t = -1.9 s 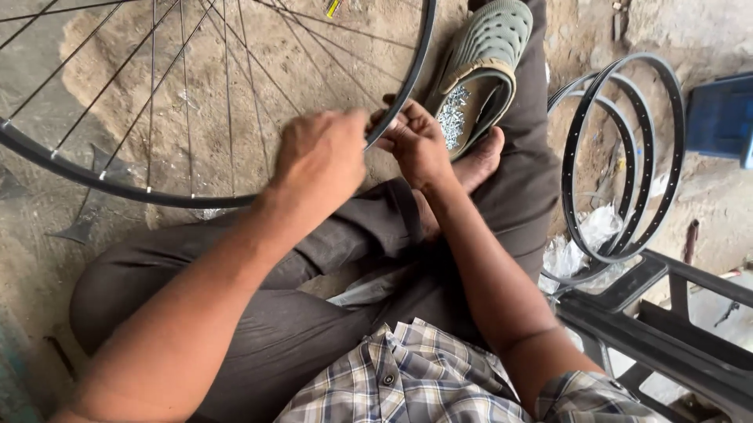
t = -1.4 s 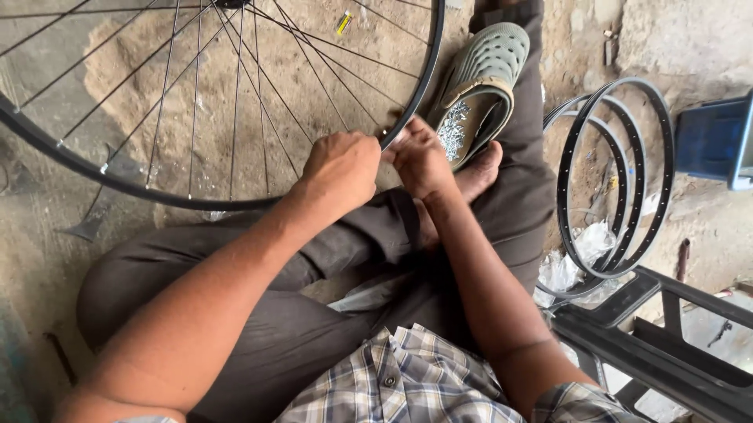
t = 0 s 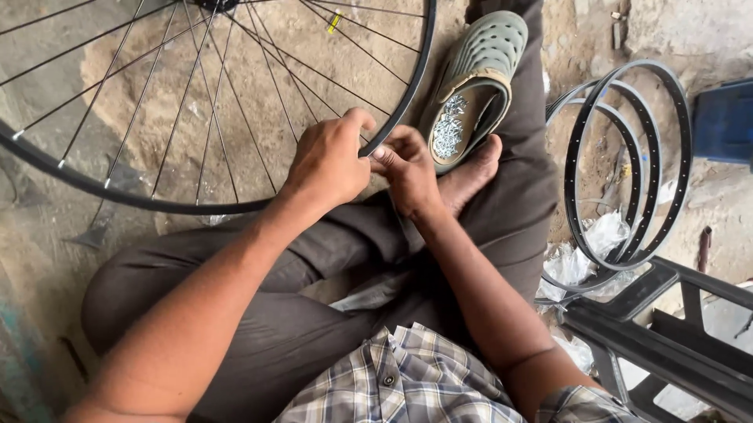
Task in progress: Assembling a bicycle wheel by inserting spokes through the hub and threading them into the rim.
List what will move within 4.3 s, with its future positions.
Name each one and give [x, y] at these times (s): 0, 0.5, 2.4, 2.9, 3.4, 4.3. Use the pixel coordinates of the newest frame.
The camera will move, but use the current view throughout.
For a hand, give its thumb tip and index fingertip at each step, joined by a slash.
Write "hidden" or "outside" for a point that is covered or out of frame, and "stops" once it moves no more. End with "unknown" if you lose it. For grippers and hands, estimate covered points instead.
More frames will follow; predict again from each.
right hand: [376, 147]/[376, 139] [387, 141]/[386, 131] [395, 148]/[390, 149] [236, 136]/[280, 123] [582, 20]/outside [67, 234]/[39, 201]

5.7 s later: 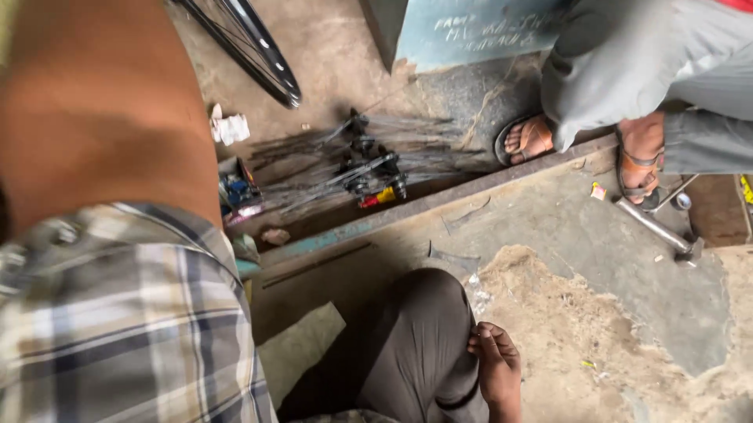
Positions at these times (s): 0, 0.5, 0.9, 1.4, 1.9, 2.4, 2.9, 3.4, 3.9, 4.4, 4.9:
black bare wheel rim: outside outside outside outside outside outside [550, 232] [495, 227] [519, 230] [528, 224] [518, 234]
T-handled metal spoke tool: [531, 350] [531, 350] [531, 350] [531, 350] [531, 350] [531, 350] [531, 350] [531, 350] [512, 310] [522, 346] [523, 233]
right hand: [486, 332]/[480, 324] [492, 351]/[484, 345] [491, 382]/[483, 374] outside outside outside [495, 326]/[507, 314] [520, 324]/[522, 324] [485, 303]/[485, 315] [502, 336]/[502, 342] [526, 245]/[521, 240]

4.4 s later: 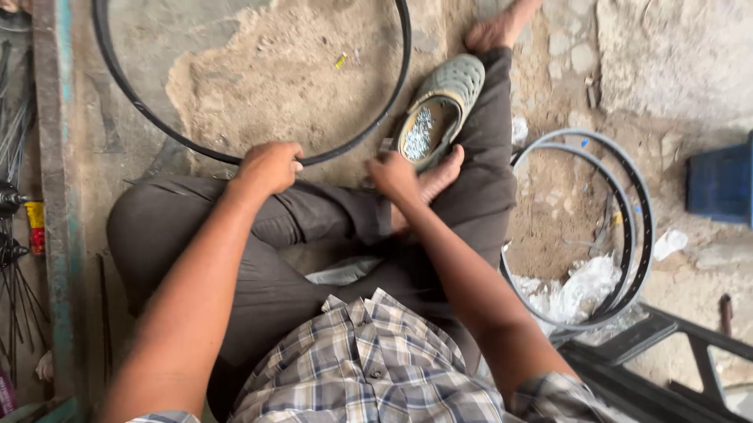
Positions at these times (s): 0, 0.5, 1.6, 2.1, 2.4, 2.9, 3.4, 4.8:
black bare wheel rim: [252, 49] [266, 66] [266, 66] [266, 66] [266, 66] [266, 66] [266, 66] [270, 101]
green clog holding spoke nipples: [440, 112] [440, 112] [440, 112] [440, 112] [440, 112] [440, 112] [440, 112] [426, 129]
T-handled metal spoke tool: [382, 153] [245, 112] hidden hidden hidden hidden [85, 247] [85, 247]
left hand: [299, 167]/[298, 158] [316, 175]/[315, 175] [399, 164]/[403, 149] unknown
right hand: [370, 159]/[379, 157] [256, 99]/[251, 97] [434, 192]/[431, 190] [431, 204]/[429, 205] [422, 212]/[421, 212] [452, 210]/[452, 207] [425, 194]/[425, 195] [450, 129]/[462, 131]

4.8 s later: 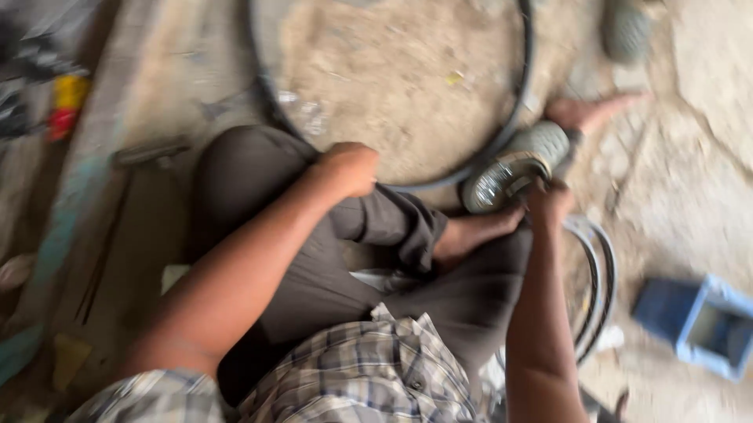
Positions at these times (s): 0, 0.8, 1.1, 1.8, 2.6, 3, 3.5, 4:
black bare wheel rim: [391, 65] [390, 71] [400, 70] [424, 59] [394, 32] [394, 13] [413, 7] [413, 7]
green clog holding spoke nipples: [515, 167] hidden hidden [554, 201] [568, 180] stops
black hub with loose spokes: hidden hidden hidden hidden hidden hidden outside [17, 10]
left hand: [365, 181]/[360, 176] [378, 183]/[377, 170] [379, 165]/[377, 152] [391, 160]/[386, 146] [378, 152]/[377, 143] [387, 146]/[383, 138] outside [67, 9]/outside

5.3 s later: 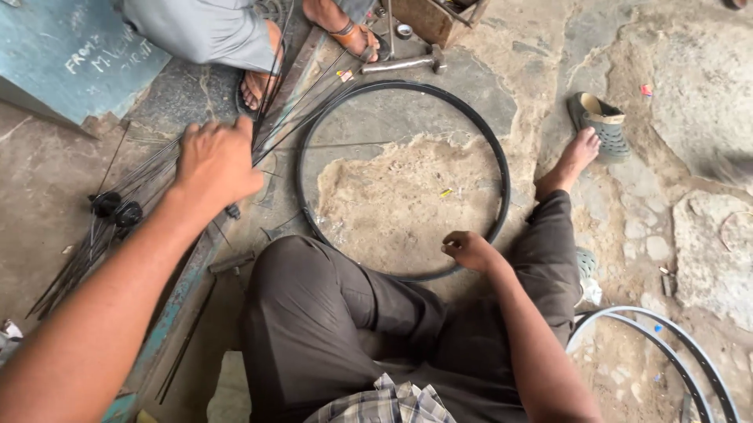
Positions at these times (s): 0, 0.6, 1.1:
black hub with loose spokes: [226, 182] [377, 149] [435, 166]
left hand: [243, 169]/[235, 132] [395, 89]/[396, 74] [462, 106]/[458, 103]
right hand: [443, 249]/[444, 244] [428, 178]/[428, 177] [443, 173]/[458, 165]

